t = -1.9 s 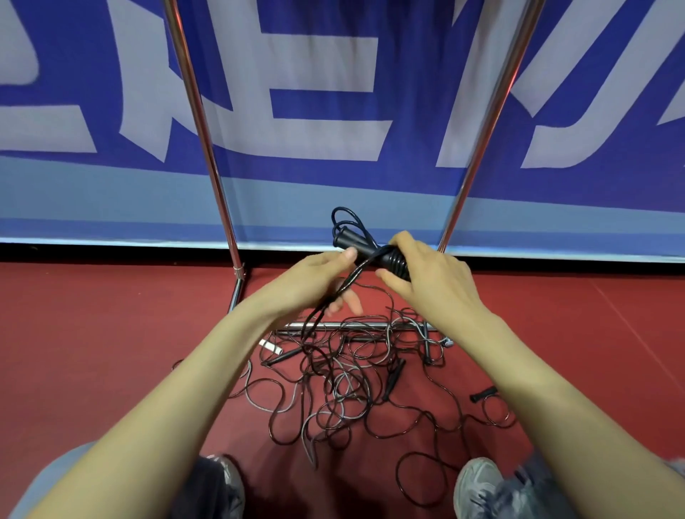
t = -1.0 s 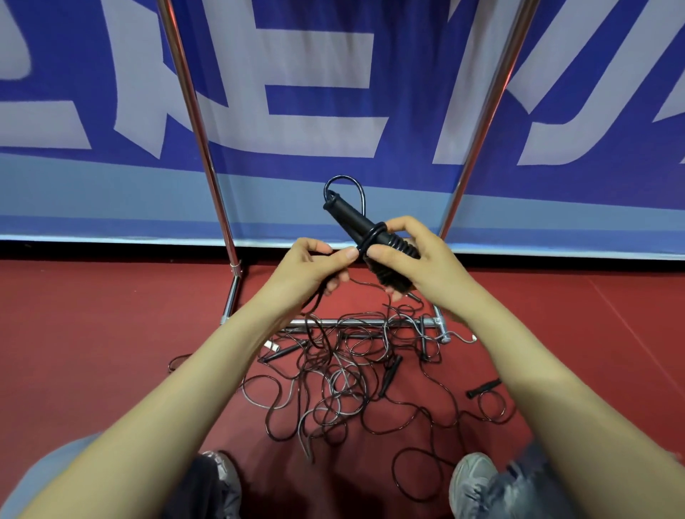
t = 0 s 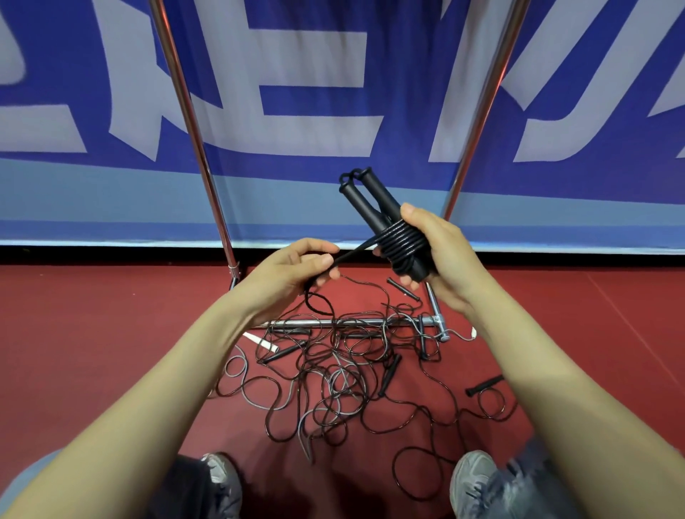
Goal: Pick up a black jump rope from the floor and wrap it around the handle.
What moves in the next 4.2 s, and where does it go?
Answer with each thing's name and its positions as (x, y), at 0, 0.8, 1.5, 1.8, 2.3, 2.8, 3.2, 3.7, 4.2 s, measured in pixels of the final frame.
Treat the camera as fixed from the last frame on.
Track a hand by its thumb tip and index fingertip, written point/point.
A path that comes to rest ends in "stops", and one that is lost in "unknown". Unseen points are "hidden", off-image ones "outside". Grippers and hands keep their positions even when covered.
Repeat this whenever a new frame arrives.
black jump rope with thick handles: (394, 233) (371, 292) (392, 231) (375, 245) (366, 335) (375, 291) (385, 247) (371, 287) (359, 343)
left hand: (331, 260)/(338, 251) (362, 287)/(354, 262) (346, 261)/(344, 252) (354, 263)/(338, 256) (337, 317)/(349, 292) (358, 289)/(358, 254) (346, 260)/(340, 248) (353, 310)/(359, 296) (347, 335)/(350, 305)
right hand: (400, 206)/(381, 226) (355, 302)/(354, 288) (386, 235)/(387, 220) (375, 247)/(373, 236) (352, 323)/(353, 323) (357, 290)/(356, 262) (370, 246)/(381, 238) (369, 271)/(354, 266) (351, 360)/(361, 336)

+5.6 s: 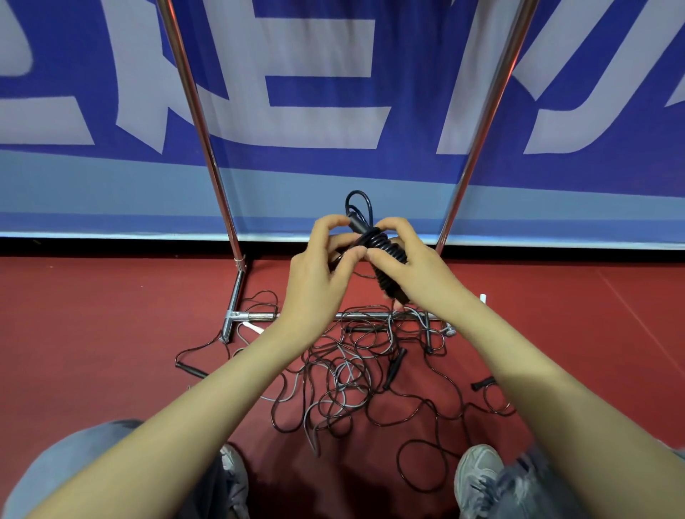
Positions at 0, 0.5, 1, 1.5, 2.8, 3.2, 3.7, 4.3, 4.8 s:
black jump rope with thick handles: (381, 250) (391, 240) (379, 285) (372, 310) (372, 329) (362, 333) (375, 263) (365, 251) (349, 251)
left hand: (360, 246)/(352, 226) (351, 240)/(348, 239) (343, 289)/(343, 270) (357, 288)/(356, 269) (324, 300)/(336, 273) (346, 312)/(351, 286) (345, 263)/(332, 245) (341, 243)/(345, 233) (330, 225)/(341, 217)
right hand: (366, 250)/(371, 231) (388, 223)/(396, 222) (379, 274)/(370, 261) (358, 318)/(353, 256) (363, 324)/(340, 302) (353, 347)/(352, 291) (366, 270)/(359, 231) (355, 263)/(353, 213) (336, 267)/(331, 218)

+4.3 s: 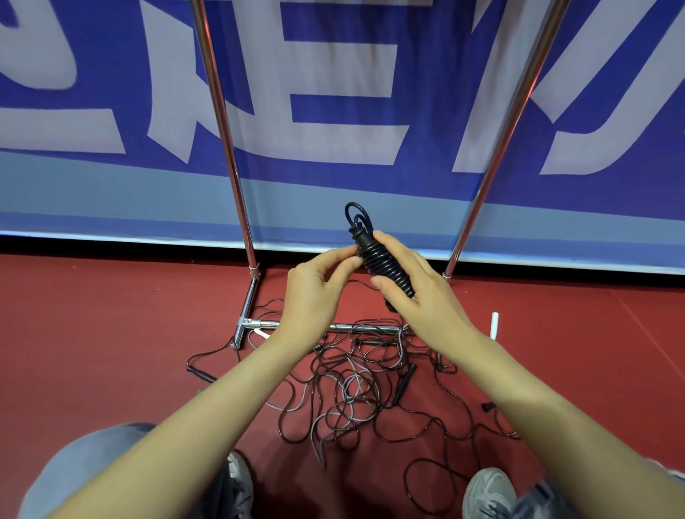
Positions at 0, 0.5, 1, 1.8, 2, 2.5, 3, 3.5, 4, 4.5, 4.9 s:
black jump rope with thick handles: (383, 265) (368, 265) (364, 308) (349, 306) (350, 314) (343, 315) (344, 323) (344, 326) (340, 330) (364, 322) (419, 322)
left hand: (360, 257)/(364, 247) (351, 240)/(361, 232) (358, 260)/(375, 267) (355, 256)/(383, 268) (365, 268)/(371, 266) (364, 266)/(358, 260) (371, 273)/(363, 266) (374, 276)/(376, 273) (371, 275)/(367, 273) (391, 286)/(389, 264) (354, 307)/(379, 292)
right hand: (373, 277)/(374, 229) (355, 280)/(351, 233) (382, 267)/(378, 262) (392, 252)/(394, 242) (390, 265)/(387, 252) (386, 273)/(384, 234) (389, 278)/(370, 246) (383, 281)/(387, 264) (376, 283)/(371, 270) (416, 250)/(420, 250) (417, 269)/(423, 267)

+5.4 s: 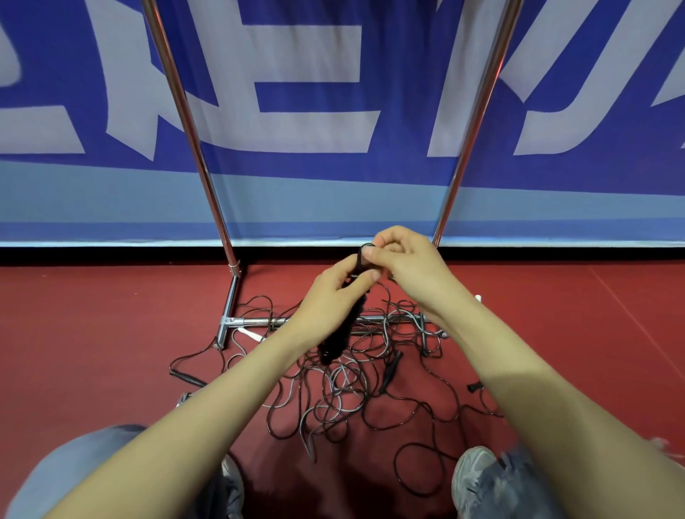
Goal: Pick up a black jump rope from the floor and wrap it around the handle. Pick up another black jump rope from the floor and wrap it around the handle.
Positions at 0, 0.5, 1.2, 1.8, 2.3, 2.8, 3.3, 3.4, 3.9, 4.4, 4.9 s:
black jump rope with thick handles: (342, 326) (330, 323) (361, 333) (348, 331) (351, 308) (348, 345) (306, 306) (295, 302) (219, 310) (189, 412) (185, 421)
left hand: (378, 270)/(389, 268) (370, 273)/(365, 272) (379, 299)/(373, 297) (381, 271)/(380, 277) (364, 299)/(368, 296) (374, 329)/(359, 285) (321, 280)/(307, 265) (311, 275)/(300, 261) (230, 309)/(224, 296) (196, 416)/(194, 402) (170, 428)/(164, 421)
right hand: (362, 250)/(369, 249) (345, 260)/(352, 259) (372, 251)/(378, 250) (390, 233)/(395, 233) (376, 270)/(389, 247) (394, 247)/(399, 242) (316, 325)/(320, 267) (300, 317)/(314, 259) (232, 333)/(246, 285) (200, 419)/(214, 397) (189, 437)/(209, 396)

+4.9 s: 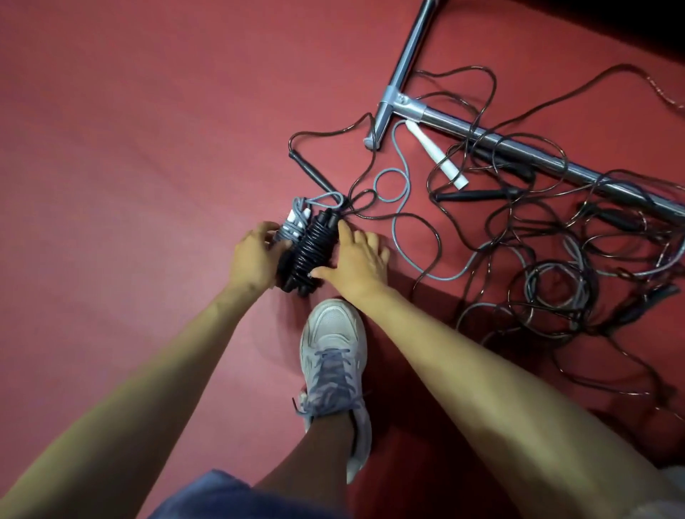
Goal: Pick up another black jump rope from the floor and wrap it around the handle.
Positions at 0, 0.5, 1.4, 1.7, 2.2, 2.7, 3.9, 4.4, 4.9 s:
black jump rope with thick handles: (311, 251) (330, 253) (369, 258) stops
black jump rope with slim handles: (634, 308) (634, 308) (558, 274) (568, 287) outside outside hidden hidden outside
left hand: (287, 242)/(280, 227) (333, 226)/(338, 201) (566, 268)/(573, 245) (561, 285)/(585, 288) outside unknown
right hand: (311, 269)/(343, 219) (373, 247)/(387, 205) (590, 290)/(579, 273) (657, 309)/(630, 284) outside unknown

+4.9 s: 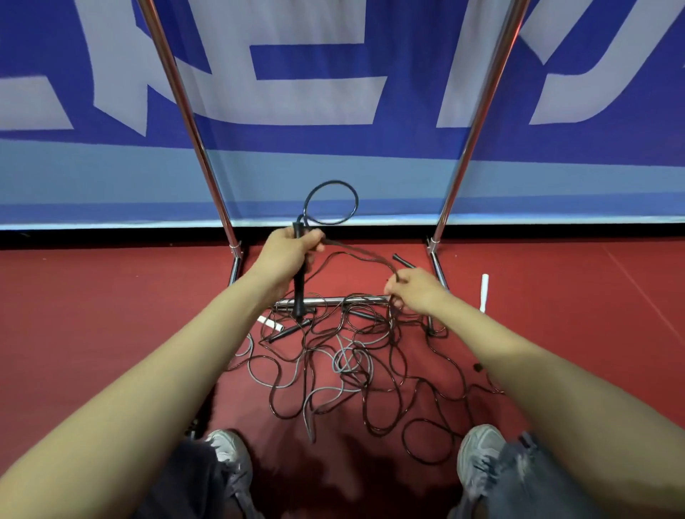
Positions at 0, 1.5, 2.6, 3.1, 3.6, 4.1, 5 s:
black jump rope with slim handles: (305, 268) (336, 302) (326, 337) (343, 340) (346, 334) (346, 257) (313, 259)
left hand: (322, 233)/(319, 237) (358, 268)/(358, 273) (331, 335)/(319, 351) (343, 351)/(344, 351) (337, 344)/(338, 331) (352, 266)/(338, 242) (328, 232)/(322, 251)
right hand: (388, 286)/(385, 294) (398, 322)/(405, 317) (417, 347)/(418, 343) (401, 318)/(393, 310) (391, 311)/(397, 297) (377, 230)/(367, 224) (341, 271)/(400, 208)

